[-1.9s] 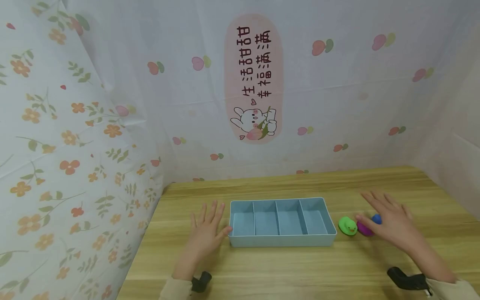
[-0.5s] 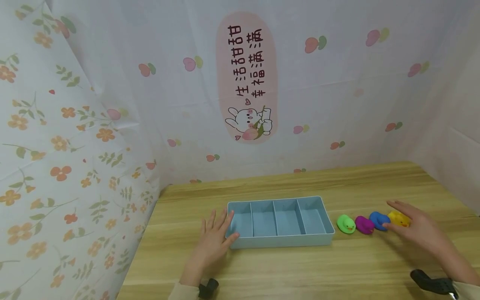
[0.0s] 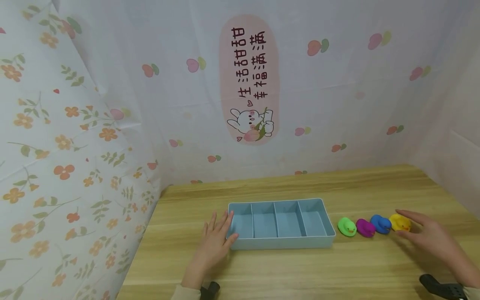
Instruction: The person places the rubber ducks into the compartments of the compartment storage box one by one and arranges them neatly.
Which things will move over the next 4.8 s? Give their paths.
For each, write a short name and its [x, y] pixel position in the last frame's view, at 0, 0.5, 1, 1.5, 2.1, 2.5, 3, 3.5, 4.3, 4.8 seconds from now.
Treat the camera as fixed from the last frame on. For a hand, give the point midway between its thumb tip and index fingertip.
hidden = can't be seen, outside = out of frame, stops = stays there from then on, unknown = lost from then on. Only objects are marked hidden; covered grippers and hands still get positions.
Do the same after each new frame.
yellow rubber duck: [400, 223] [400, 223] [400, 224] [399, 223] [401, 216] [392, 215] [383, 215] [373, 212] [355, 210] [348, 212]
right hand: [400, 220] [401, 221] [403, 221] [404, 222] [406, 216] [397, 215] [388, 216] [377, 213] [360, 211] [353, 213]

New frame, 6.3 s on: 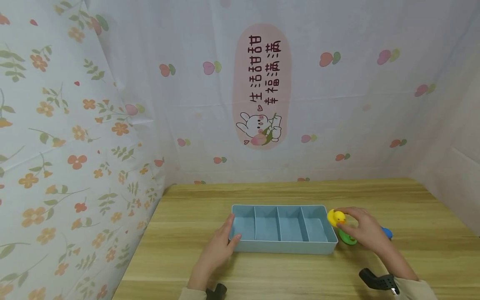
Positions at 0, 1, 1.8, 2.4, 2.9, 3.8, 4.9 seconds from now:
yellow rubber duck: [336, 217] [323, 215] [308, 212] [297, 212] [288, 213] [271, 213] [247, 216]
right hand: [340, 218] [327, 216] [313, 213] [301, 213] [291, 214] [273, 215] [248, 218]

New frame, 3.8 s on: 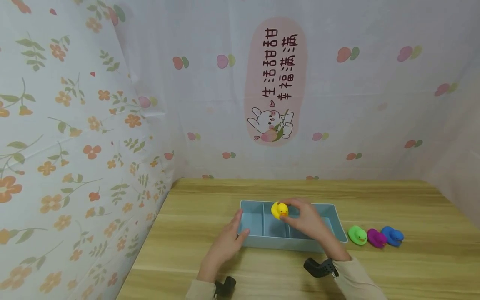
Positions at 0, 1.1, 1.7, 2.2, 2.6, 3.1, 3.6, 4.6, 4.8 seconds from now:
yellow rubber duck: [280, 210] [256, 212] [252, 217] [250, 220] stops
right hand: [282, 212] [257, 214] [253, 221] [252, 223] [254, 224] [253, 223] [254, 220] [272, 215] [278, 216]

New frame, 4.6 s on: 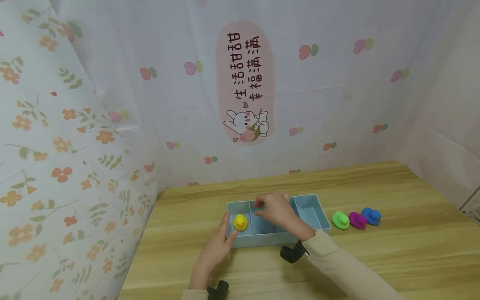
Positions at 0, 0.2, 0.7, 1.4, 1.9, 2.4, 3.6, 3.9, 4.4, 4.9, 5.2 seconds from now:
right hand: [258, 213] [264, 213] [283, 210] [312, 209] [337, 208] [358, 209] [374, 216] [375, 217] [374, 217] [376, 216] [376, 211]

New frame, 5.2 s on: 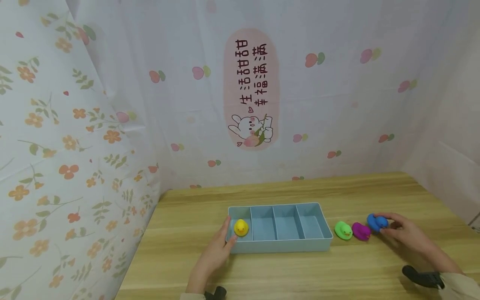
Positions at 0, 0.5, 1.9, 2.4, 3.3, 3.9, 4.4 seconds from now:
blue rubber duck: [377, 223] [370, 217] [345, 208] [331, 209] [310, 211] [299, 212] [287, 213]
right hand: [380, 223] [375, 216] [349, 208] [335, 210] [313, 212] [302, 214] [288, 216]

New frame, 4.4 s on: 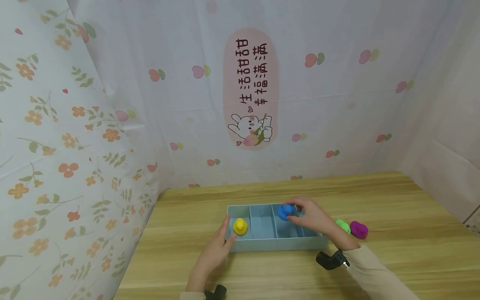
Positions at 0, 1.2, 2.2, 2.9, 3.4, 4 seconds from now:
blue rubber duck: [287, 212] [263, 222] [261, 226] stops
right hand: [288, 215] [265, 226] [262, 229] [262, 230] [262, 223] [267, 218]

